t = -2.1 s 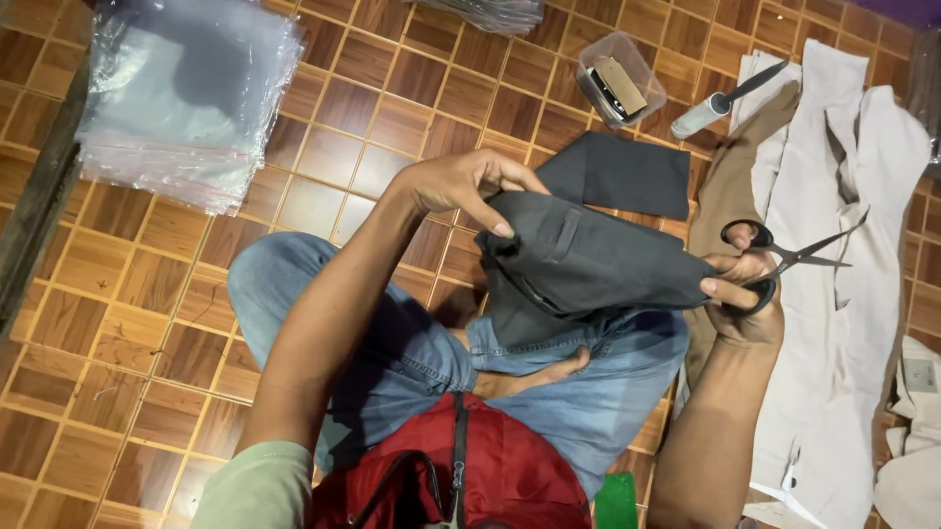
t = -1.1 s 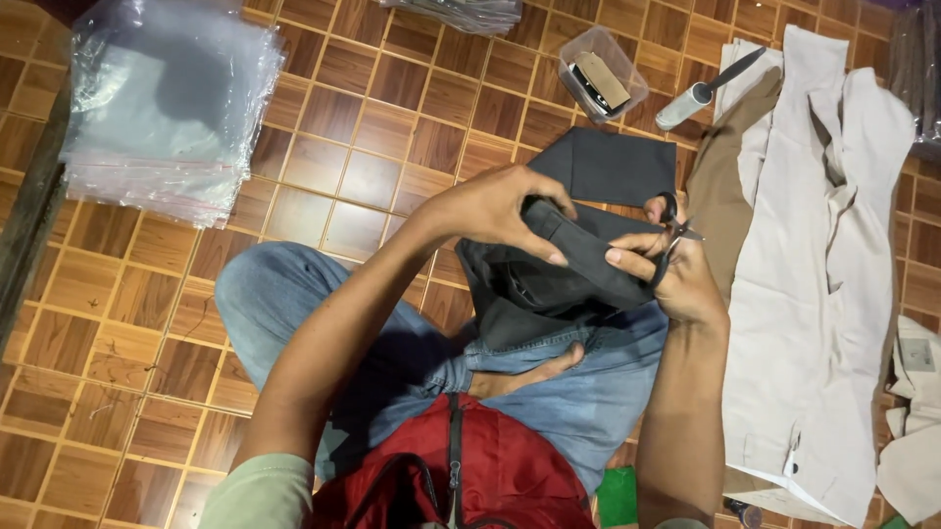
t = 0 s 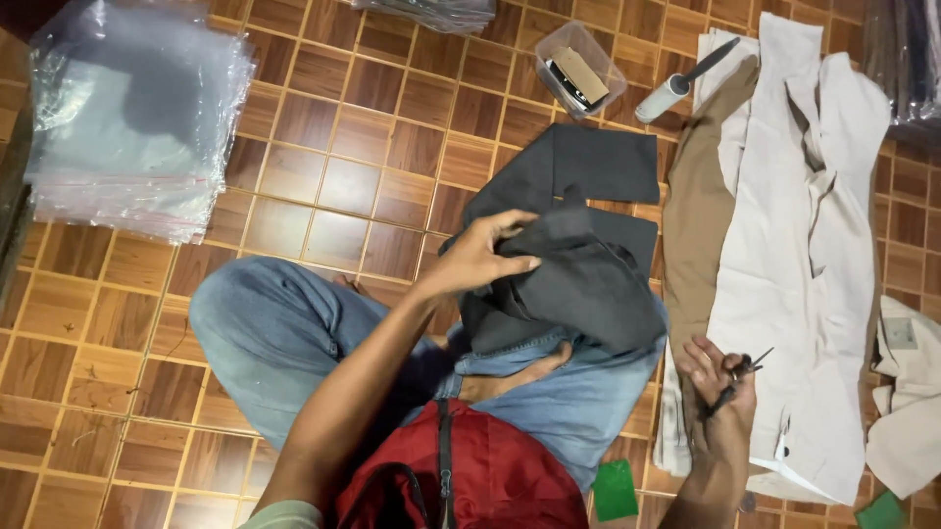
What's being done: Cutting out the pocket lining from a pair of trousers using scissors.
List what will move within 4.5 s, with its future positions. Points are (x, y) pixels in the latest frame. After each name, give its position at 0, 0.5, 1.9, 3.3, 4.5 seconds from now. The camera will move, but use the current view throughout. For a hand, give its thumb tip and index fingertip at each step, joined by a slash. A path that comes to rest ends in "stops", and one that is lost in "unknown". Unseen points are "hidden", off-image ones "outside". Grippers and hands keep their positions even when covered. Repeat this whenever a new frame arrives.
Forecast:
dark gray trousers: (570, 264) (569, 261) (566, 283) (565, 287) (561, 274)
black-handled scissors: (740, 373) (639, 431) (624, 431) stops
left hand: (536, 267)/(545, 229) (531, 262)/(522, 243) (554, 267)/(559, 283) (509, 242)/(524, 254) (537, 268)/(536, 233)
right hand: (688, 379)/(711, 364) (612, 450)/(636, 429) (647, 312)/(637, 305) (619, 353)/(632, 319) (630, 344)/(633, 315)

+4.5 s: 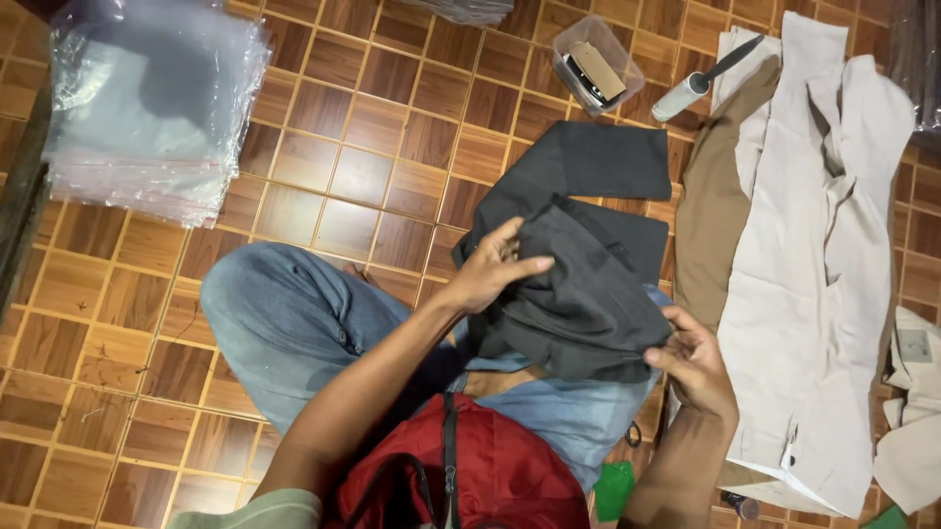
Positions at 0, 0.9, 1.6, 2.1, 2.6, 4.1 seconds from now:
dark gray trousers: (576, 272) (578, 251) (540, 235) (516, 207) (535, 211) (556, 219)
left hand: (552, 265)/(552, 230) (578, 302)/(583, 258) (453, 108)/(468, 111) (503, 279)/(509, 218) (457, 148)/(474, 161) (548, 243)/(540, 136)
right hand: (644, 345)/(648, 316) (635, 301)/(626, 287) (643, 300)/(642, 286) (544, 264)/(529, 228) (608, 248)/(608, 229) (591, 198)/(596, 188)

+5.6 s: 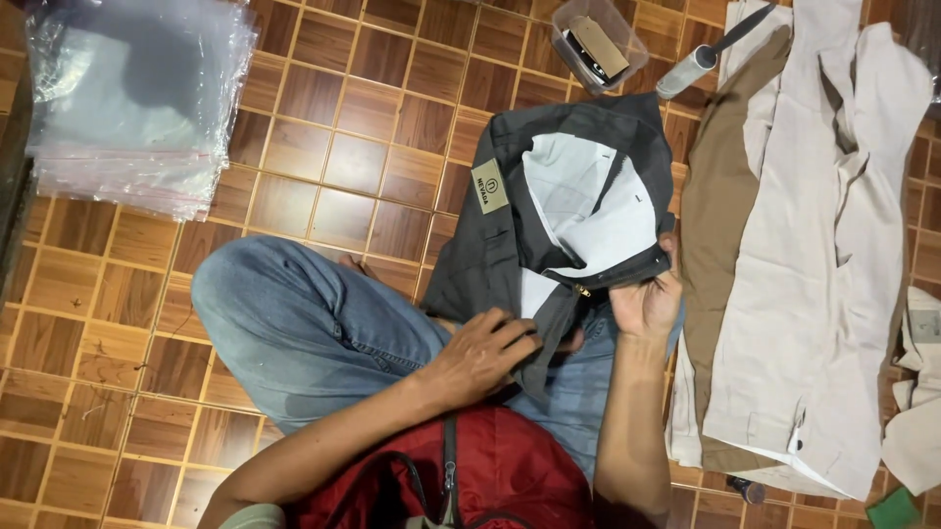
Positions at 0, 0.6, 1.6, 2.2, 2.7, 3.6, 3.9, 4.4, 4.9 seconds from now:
dark gray trousers: (559, 213) (540, 223) (579, 206) (558, 213) (562, 207) (572, 198) (565, 197) stops
left hand: (514, 365)/(529, 344) (467, 325)/(437, 306) (446, 169)/(480, 157) (463, 192)/(487, 186) (497, 215)/(513, 204) (485, 213)/(493, 194) (475, 215)/(483, 190) (470, 216)/(480, 194) (471, 193)/(482, 184)
right hand: (662, 252)/(666, 255) (620, 263)/(642, 265) (565, 342)/(568, 325) (493, 273)/(513, 246) (499, 236)/(505, 237) (536, 218)/(539, 215) (555, 208)/(558, 206) (574, 181)/(577, 183) (202, 205)/(188, 205)

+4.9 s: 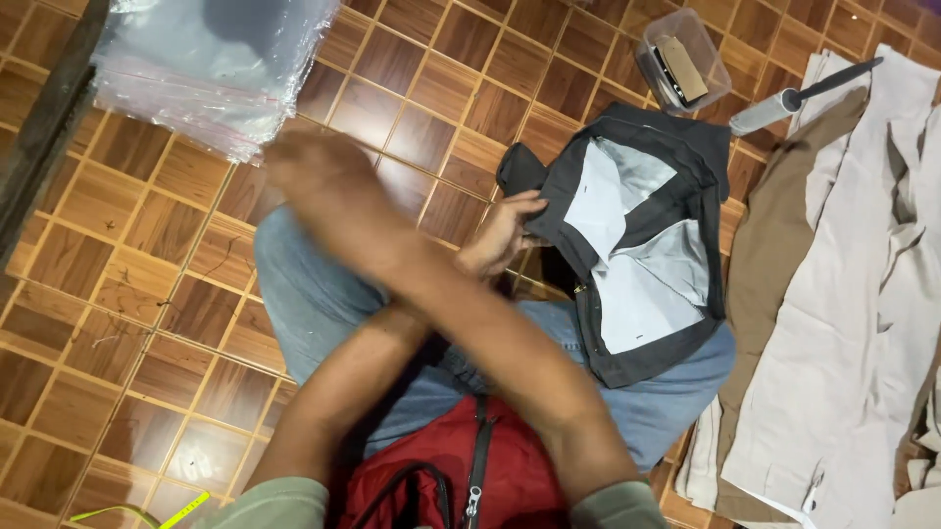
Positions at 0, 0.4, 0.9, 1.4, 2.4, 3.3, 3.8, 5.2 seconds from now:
dark gray trousers: (635, 232) (635, 234) (634, 236) (643, 236) (630, 229) (626, 238) (631, 242) (641, 253)
black-handled scissors: hidden hidden hidden hidden hidden (711, 447) (668, 451) (692, 329)
left hand: (542, 203)/(550, 195) (535, 220)/(552, 198) (531, 207)/(553, 193) (550, 235)/(565, 221) (547, 234)/(566, 217) (570, 201)/(578, 197) (585, 176)/(575, 170) (604, 181)/(589, 170)
right hand: (289, 172)/(277, 170) (106, 364)/(90, 367) (509, 195)/(513, 156) (561, 235)/(582, 212) (650, 220)/(640, 220) (648, 287)/(652, 276) (651, 456)/(673, 442) (633, 354)/(698, 340)

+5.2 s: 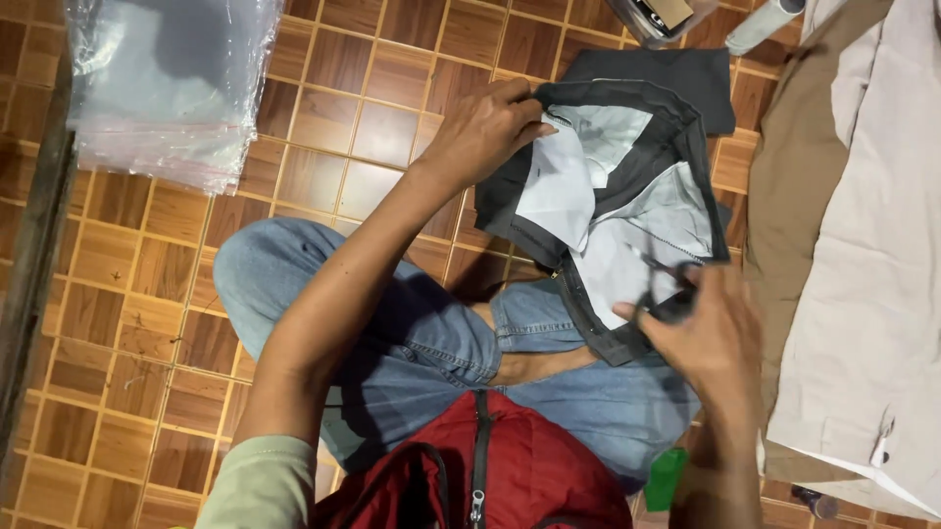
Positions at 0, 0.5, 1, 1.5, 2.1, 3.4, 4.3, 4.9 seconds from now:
dark gray trousers: (615, 198) (620, 174) (607, 175) (589, 190) (589, 190) (603, 140) (594, 137) (591, 134)
black-handled scissors: (669, 276) (545, 187) (530, 185) (602, 186) (620, 184) (597, 140) (588, 139) (579, 134)
left hand: (546, 129)/(528, 120) (538, 118)/(520, 119) (532, 123)/(514, 123) (138, 363)/(105, 361) (75, 264)/(49, 255) (511, 135)/(514, 139) (520, 152)/(521, 130) (528, 160)/(527, 133)
right hand: (617, 312)/(693, 284) (524, 236)/(588, 204) (519, 214)/(566, 216) (586, 199)/(600, 206) (600, 192)/(616, 185) (547, 157)/(553, 161) (530, 165)/(544, 144) (529, 140)/(591, 133)

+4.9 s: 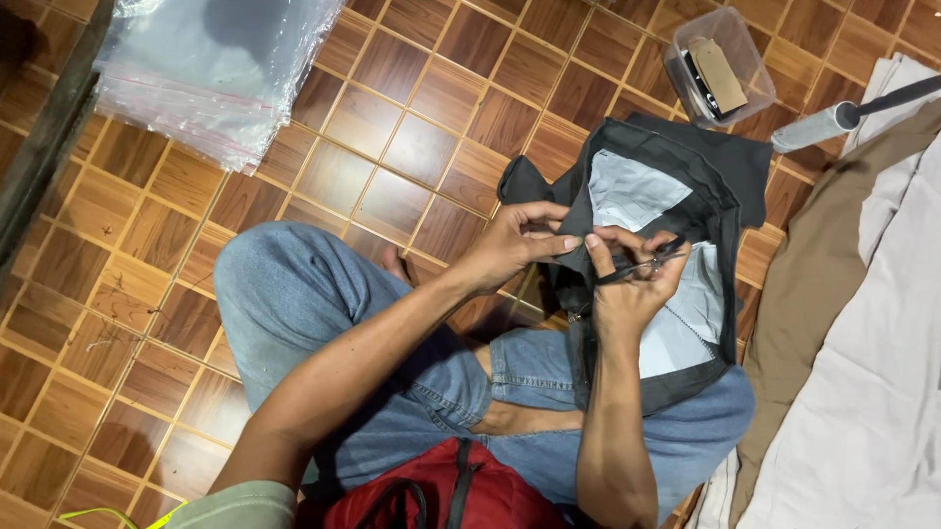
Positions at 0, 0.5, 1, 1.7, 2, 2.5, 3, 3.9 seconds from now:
dark gray trousers: (647, 238) (648, 238) (645, 240) (651, 249) (650, 251) (655, 255) stops
black-handled scissors: (650, 260) (654, 258) (642, 258) (618, 243) (624, 249) (630, 236) stops
left hand: (576, 246)/(580, 217) (569, 239)/(569, 177) (568, 253)/(577, 217) (541, 252)/(567, 210) (533, 252)/(572, 211) (549, 245)/(567, 209) (569, 248)/(567, 228) (562, 227)/(564, 223)
right hand: (584, 230)/(650, 241) (596, 234)/(649, 240) (585, 234)/(640, 240) (578, 240)/(621, 233) (570, 244)/(624, 233) (585, 229)/(640, 229) (590, 225)/(640, 227) (587, 220)/(637, 228)

